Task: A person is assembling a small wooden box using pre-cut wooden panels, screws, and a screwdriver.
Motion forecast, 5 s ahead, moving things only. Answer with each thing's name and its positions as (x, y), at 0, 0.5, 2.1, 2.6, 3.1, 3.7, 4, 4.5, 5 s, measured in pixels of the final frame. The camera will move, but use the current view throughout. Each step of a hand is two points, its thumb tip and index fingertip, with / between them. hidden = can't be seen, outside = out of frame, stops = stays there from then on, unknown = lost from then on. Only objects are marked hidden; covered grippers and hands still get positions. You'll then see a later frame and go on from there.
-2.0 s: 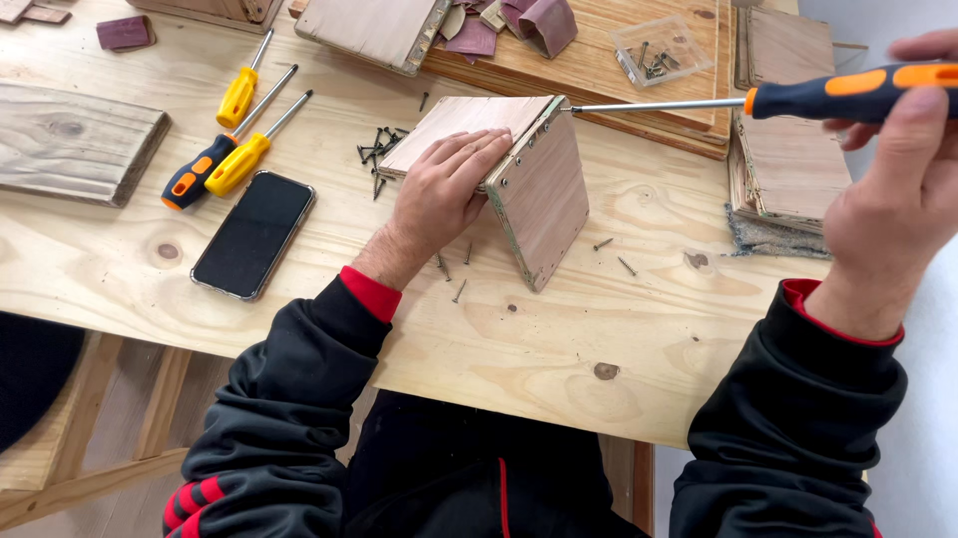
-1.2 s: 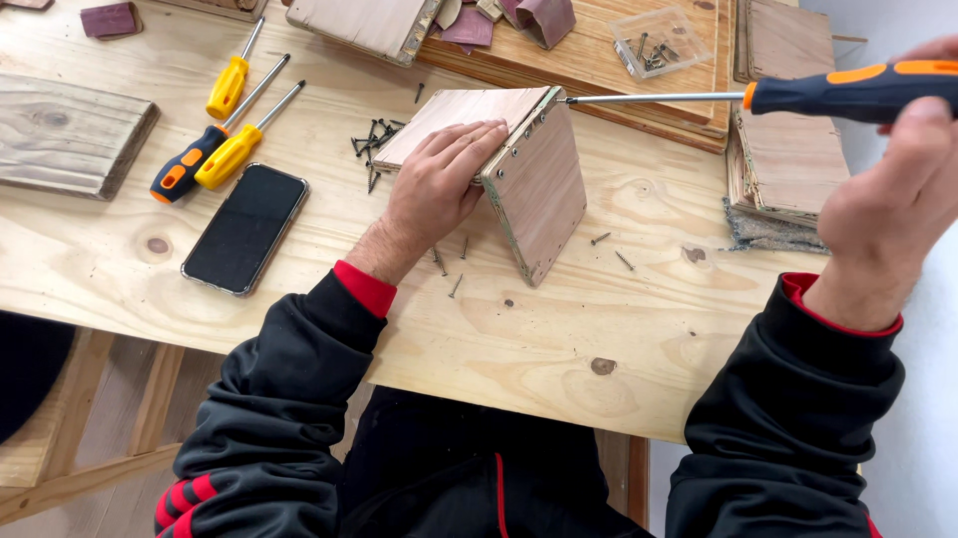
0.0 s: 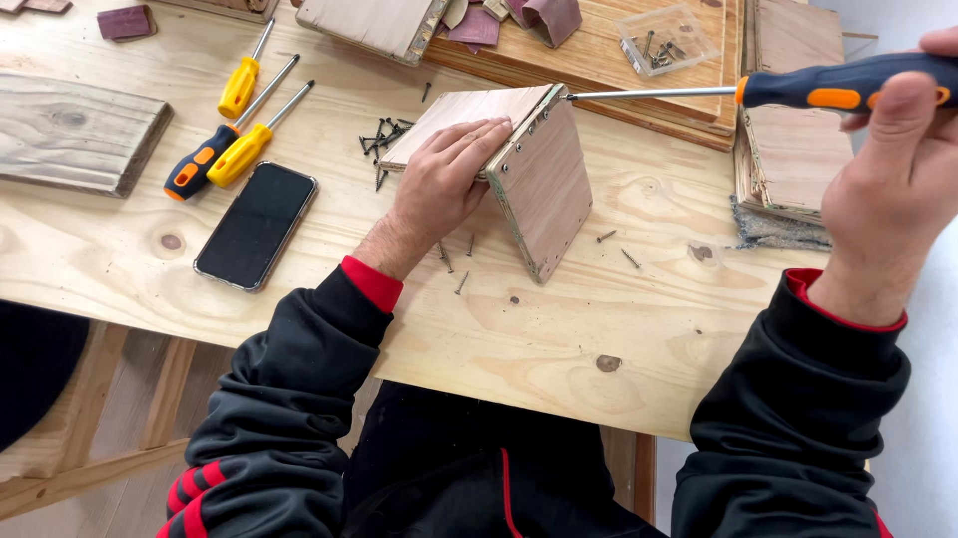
black and orange screwdriver: (796, 90) (802, 92) (800, 89) (788, 90) (788, 95) (788, 98) (786, 109) (784, 105) (766, 106)
left hand: (475, 173)/(507, 125) (477, 175)/(510, 126) (487, 175)/(512, 128) (495, 168)/(512, 130) (490, 168)/(513, 128) (489, 175)/(514, 131) (488, 174)/(513, 132) (477, 182)/(511, 129) (486, 172)/(506, 127)
right hand: (932, 79)/(920, 49) (911, 79)/(922, 53) (905, 80)/(937, 29) (915, 90)/(874, 64) (904, 93)/(883, 54) (904, 104)/(892, 52) (890, 77)/(906, 82) (888, 75)/(903, 75) (866, 66)/(885, 79)

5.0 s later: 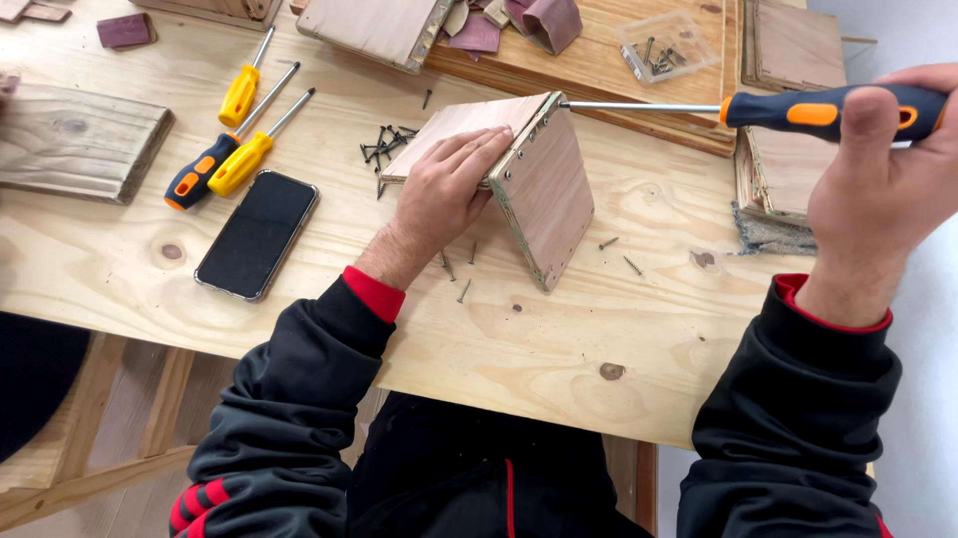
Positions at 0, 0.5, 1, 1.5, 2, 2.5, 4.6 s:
black and orange screwdriver: (769, 111) (777, 115) (777, 114) (770, 104) (773, 107) (759, 110) (847, 76)
left hand: (486, 176)/(506, 131) (499, 175)/(513, 134) (496, 173)/(512, 134) (500, 172)/(512, 133) (506, 179)/(513, 134) (502, 175)/(511, 136) (470, 171)/(498, 126)
right hand: (871, 71)/(889, 84) (874, 82)/(893, 84) (893, 83)/(896, 91) (896, 83)/(893, 78) (904, 116)/(906, 64) (845, 103)/(887, 79) (925, 110)/(905, 159)

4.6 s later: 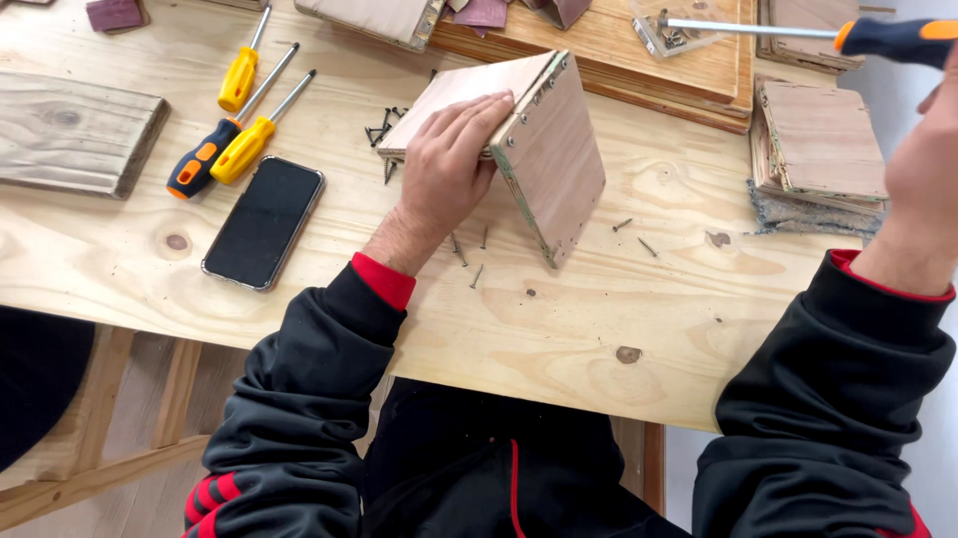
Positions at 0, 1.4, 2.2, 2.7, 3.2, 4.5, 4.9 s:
black and orange screwdriver: (876, 39) (704, 172) stops
L-shaped plywood box assembly: (519, 134) (526, 143) (524, 139) (521, 108) (531, 126) (508, 112) (508, 112)
square plywood panel: (820, 139) (827, 136) (822, 118) (768, 138) (771, 139) (660, 284) (728, 281)
left hand: (478, 149)/(508, 101) (492, 134)/(518, 108) (520, 114)/(522, 81) (477, 84)/(487, 83) (546, 91)/(539, 20) (546, 340)/(573, 229) (578, 293)/(572, 238)
right hand: (957, 73)/(934, 126) (759, 186)/(816, 148) (832, 140)/(861, 137) (784, 155)/(795, 167) (772, 185)/(804, 153) (755, 231)/(705, 213) (830, 188)/(761, 209)

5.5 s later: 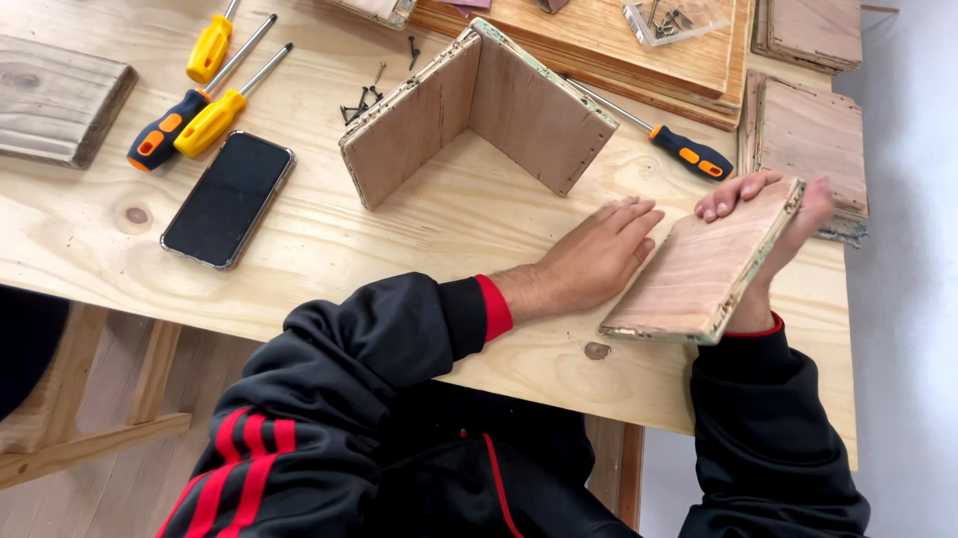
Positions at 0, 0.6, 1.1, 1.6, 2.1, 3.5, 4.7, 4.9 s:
L-shaped plywood box assembly: (477, 97) (477, 97) (469, 103) (469, 112) (468, 113) (484, 112) (491, 108) (502, 113)
square plywood panel: (702, 263) (570, 236) (460, 239) (456, 231) (445, 235) stops
left hand: (651, 246)/(655, 213) (530, 290)/(544, 244) (432, 279)/(430, 254) (416, 262)/(417, 239) (409, 264)/(414, 243) (409, 263)/(412, 250) (407, 256)/(414, 240) (408, 255)/(414, 238)
right hand: (819, 179)/(748, 202) (748, 188)/(656, 170) (551, 197)/(569, 150) (544, 223)/(546, 189) (531, 226)/(536, 215) (525, 236)/(546, 238) (525, 238)/(548, 237) (526, 244)/(549, 244)

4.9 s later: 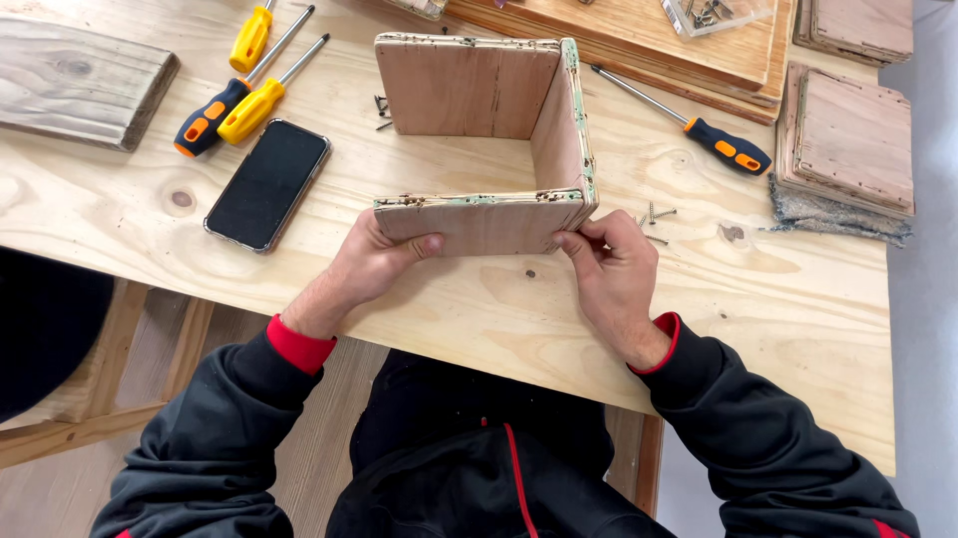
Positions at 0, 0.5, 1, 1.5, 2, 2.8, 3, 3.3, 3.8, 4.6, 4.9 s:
L-shaped plywood box assembly: (540, 99) (576, 87) (597, 83) stops
square plywood panel: (479, 223) (507, 199) (514, 183) (506, 181) stops
small metal screw: hidden hidden hidden hidden hidden hidden hidden (623, 202) (629, 182) stops
left hand: (443, 239)/(449, 223) (467, 212)/(478, 193) (480, 197)/(489, 170) stops
right hand: (560, 232)/(583, 232) (582, 219)/(603, 227) (590, 206)/(609, 213) (583, 213)/(605, 207) (657, 204)/(653, 193) (621, 230)/(625, 219) (617, 232)/(616, 222) (636, 213)/(627, 200) (639, 188)/(641, 178) (646, 168)/(636, 171) (632, 188)/(633, 180)

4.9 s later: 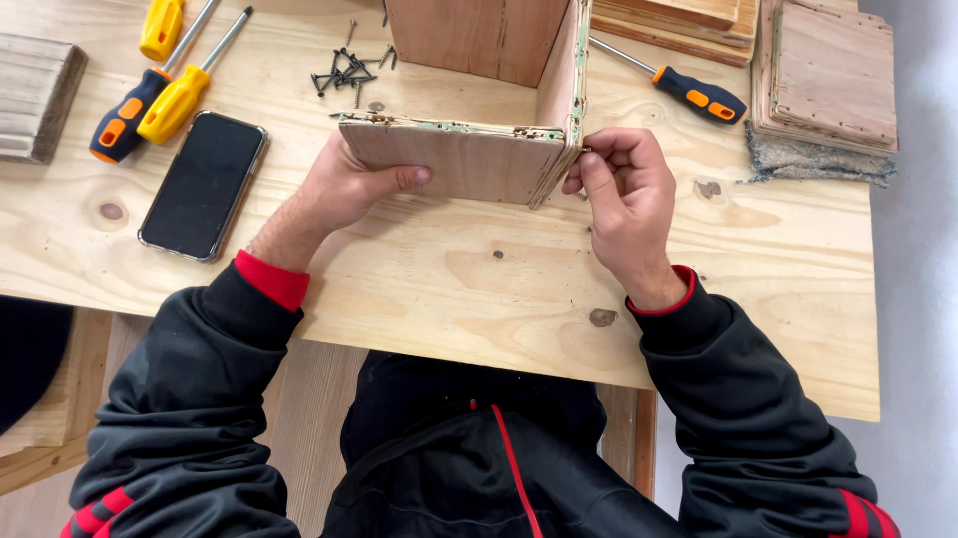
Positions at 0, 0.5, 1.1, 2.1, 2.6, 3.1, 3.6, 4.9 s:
right hand: (590, 156)/(590, 147) (595, 127)/(579, 171) (594, 140)/(576, 171) (588, 154)/(586, 147) (588, 149)/(586, 152) (583, 146)/(581, 158) (605, 154)/(610, 154) (546, 223)/(546, 217)

